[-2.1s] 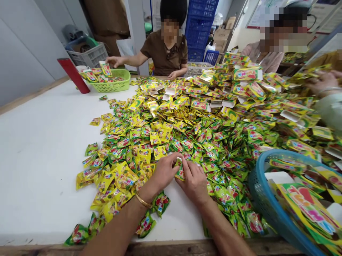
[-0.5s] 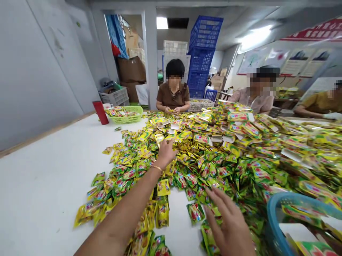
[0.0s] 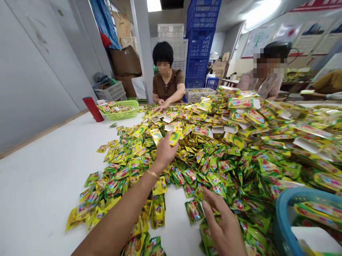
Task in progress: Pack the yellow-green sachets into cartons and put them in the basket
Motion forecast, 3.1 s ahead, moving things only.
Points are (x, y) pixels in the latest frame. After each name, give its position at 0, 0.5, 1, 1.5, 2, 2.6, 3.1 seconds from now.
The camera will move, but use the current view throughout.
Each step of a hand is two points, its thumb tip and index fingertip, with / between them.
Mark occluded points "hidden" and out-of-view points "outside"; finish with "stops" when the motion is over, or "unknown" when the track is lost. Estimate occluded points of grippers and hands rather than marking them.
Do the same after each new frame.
yellow-green carton: (175, 137) (221, 213) (212, 215) (201, 214) (181, 209) (181, 211) (182, 211)
yellow sachet: hidden hidden (189, 177) (172, 177) (174, 186) (173, 196) hidden
yellow-green carton: hidden (167, 144) (155, 154) stops
left hand: (177, 144)/(172, 133) (164, 167)/(172, 159) (193, 175)/(188, 178) (183, 178)/(177, 175) (168, 180)/(167, 181) (175, 200)/(172, 205) (181, 194)/(176, 202)
right hand: (203, 204)/(202, 189) (220, 208)/(218, 194) (203, 217)/(216, 197) (197, 218)/(205, 196) (178, 212)/(182, 191) (180, 215)/(180, 195) (178, 213)/(185, 192)

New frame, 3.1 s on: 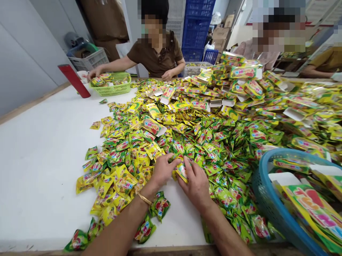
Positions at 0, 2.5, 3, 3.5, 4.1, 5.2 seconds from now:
yellow-green carton: (154, 127) (154, 128) (200, 172) (227, 191) (204, 181) (186, 177)
yellow sachet: (178, 170) (178, 170) (174, 164) (169, 159) (178, 156) (179, 166)
left hand: (181, 159)/(176, 166) (153, 132)/(153, 120) (193, 169)/(193, 159) (177, 166)/(177, 162) (186, 164)/(183, 154) (182, 170)/(174, 173)

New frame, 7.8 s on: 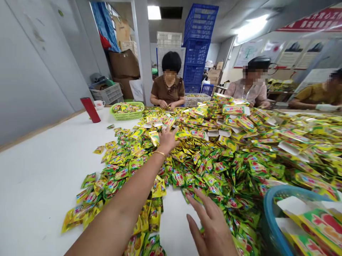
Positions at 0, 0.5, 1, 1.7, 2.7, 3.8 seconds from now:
yellow-green carton: (170, 124) (195, 200) (191, 213) (186, 214) (183, 214) (178, 207)
green sachet: hidden hidden (176, 162) (173, 191) (178, 196) hidden
left hand: (178, 141)/(176, 131) (197, 193)/(193, 198) (176, 162)/(176, 163) (175, 188)/(170, 186) (177, 201)/(183, 192) (178, 207)/(181, 212)
right hand: (191, 216)/(188, 197) (203, 207)/(199, 184) (186, 219)/(198, 195) (182, 219)/(188, 195) (182, 221)/(184, 197) (180, 220)/(182, 198)

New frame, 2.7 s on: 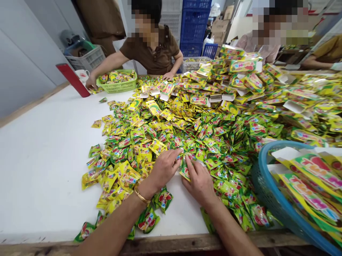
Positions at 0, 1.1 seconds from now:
left hand: (180, 160)/(185, 152) (181, 165)/(183, 168)

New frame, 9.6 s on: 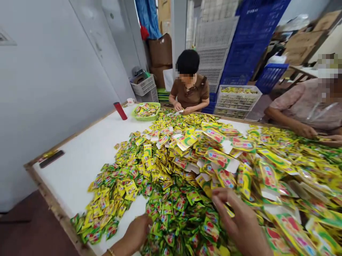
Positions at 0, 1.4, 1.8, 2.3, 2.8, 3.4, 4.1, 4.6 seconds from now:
yellow-green carton: hidden (164, 223) (160, 240) outside (198, 246) (173, 224) (168, 223) (167, 223)
yellow sachet: hidden hidden hidden (189, 199) (193, 204) (176, 209) (172, 203) (169, 206)
left hand: (147, 215)/(152, 215) (162, 208)/(163, 222) (157, 174)/(160, 176) (187, 191)/(186, 194) (190, 197)/(187, 196) (176, 200)/(179, 201) (174, 209)/(172, 209) unknown
right hand: (217, 198)/(218, 203) (165, 230)/(176, 212) (153, 244)/(171, 227) (171, 254)/(192, 245) (191, 254)/(200, 237) (171, 225)/(183, 212) (167, 223)/(179, 208) unknown

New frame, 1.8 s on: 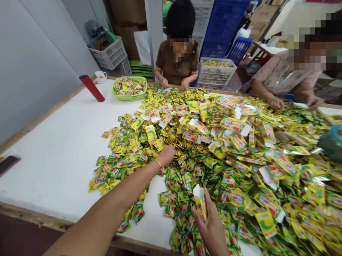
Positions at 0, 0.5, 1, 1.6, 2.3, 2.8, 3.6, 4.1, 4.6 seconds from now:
yellow-green carton: (200, 203) (220, 208) (229, 195) (211, 187) (214, 187) (213, 187) (211, 188) (205, 192) (205, 188)
yellow sachet: hidden (211, 165) (217, 168) (214, 174) (213, 170) (211, 173) (209, 179) hidden hidden
left hand: (173, 152)/(176, 154) (206, 160)/(207, 161) (211, 163)/(211, 163) (211, 167)/(214, 167) (219, 174)/(213, 175) unknown
right hand: (196, 208)/(206, 190) (213, 208)/(226, 196) (225, 202)/(230, 188) (209, 188)/(217, 175) (210, 188)/(222, 172) unknown

